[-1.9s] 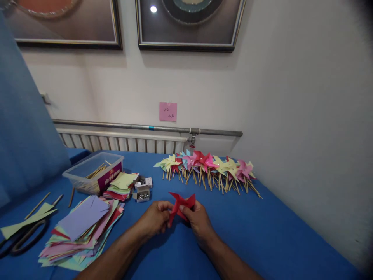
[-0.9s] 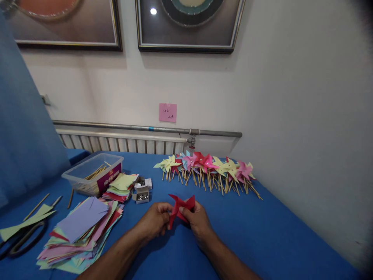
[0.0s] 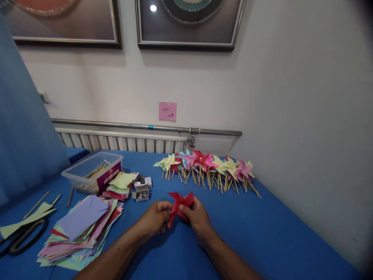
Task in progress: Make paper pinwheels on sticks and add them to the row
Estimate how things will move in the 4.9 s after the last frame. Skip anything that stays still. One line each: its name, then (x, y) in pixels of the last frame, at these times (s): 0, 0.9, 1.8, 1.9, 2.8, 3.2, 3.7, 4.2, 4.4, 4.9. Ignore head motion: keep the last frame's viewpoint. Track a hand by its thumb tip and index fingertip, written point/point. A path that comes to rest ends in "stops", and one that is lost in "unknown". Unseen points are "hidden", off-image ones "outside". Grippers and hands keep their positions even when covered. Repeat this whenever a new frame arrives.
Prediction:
red paper pinwheel on a stick: (181, 205) (186, 198) (177, 191) (176, 190) (175, 187) (178, 188) (182, 191) (176, 184) (174, 183) (178, 185)
left hand: (173, 214)/(176, 214) (174, 217)/(171, 219) (176, 209)/(170, 212) (175, 208)/(169, 211) (173, 209)/(171, 209) (178, 211)/(174, 213) (177, 211)/(175, 216) (174, 208)/(171, 212) (170, 207)/(168, 209) (170, 210)/(169, 212)
right hand: (179, 205)/(181, 201) (185, 198)/(187, 194) (187, 192)/(186, 197) (185, 194)/(185, 200) (183, 196)/(183, 203) (175, 204)/(177, 209) (174, 204)/(176, 210) (182, 196)/(182, 194) (192, 189)/(192, 184) (190, 191)/(190, 198)

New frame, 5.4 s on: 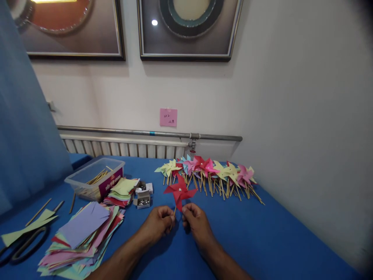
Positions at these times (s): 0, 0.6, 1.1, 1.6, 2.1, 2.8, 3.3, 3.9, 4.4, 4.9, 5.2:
right hand: (181, 206)/(183, 212) (179, 206)/(181, 210) (194, 194)/(193, 202) (186, 201)/(187, 209) (178, 208)/(181, 215) (198, 192)/(195, 193) (198, 192)/(197, 197) (182, 205)/(184, 212) (178, 208)/(181, 215) (194, 195)/(191, 194) (196, 193)/(193, 192)

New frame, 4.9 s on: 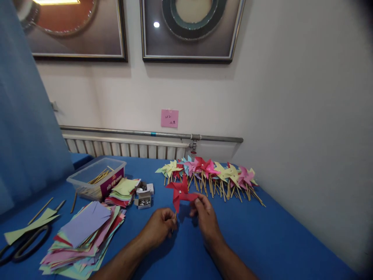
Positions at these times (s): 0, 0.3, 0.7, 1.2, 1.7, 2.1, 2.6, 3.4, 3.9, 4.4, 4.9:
right hand: (195, 196)/(192, 195) (197, 195)/(194, 193) (200, 192)/(197, 203) (194, 195)/(196, 205) (183, 205)/(184, 213) (180, 209)/(182, 215) (179, 211)/(182, 218) (178, 213)/(181, 219) (178, 212)/(181, 219) (178, 210)/(181, 218) (180, 207)/(182, 214)

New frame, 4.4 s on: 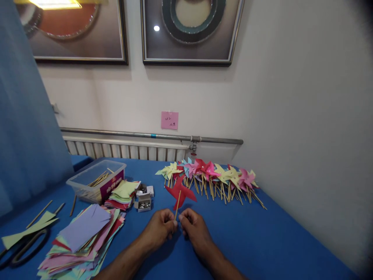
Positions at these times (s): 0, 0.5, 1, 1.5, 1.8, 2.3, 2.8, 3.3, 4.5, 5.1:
right hand: (178, 213)/(182, 221) (180, 210)/(182, 217) (181, 209)/(182, 216) (183, 206)/(183, 216) (181, 207)/(182, 216) (177, 209)/(181, 218) (190, 200)/(189, 205) (193, 199)/(194, 209) (182, 207)/(183, 215) (188, 201)/(189, 212)

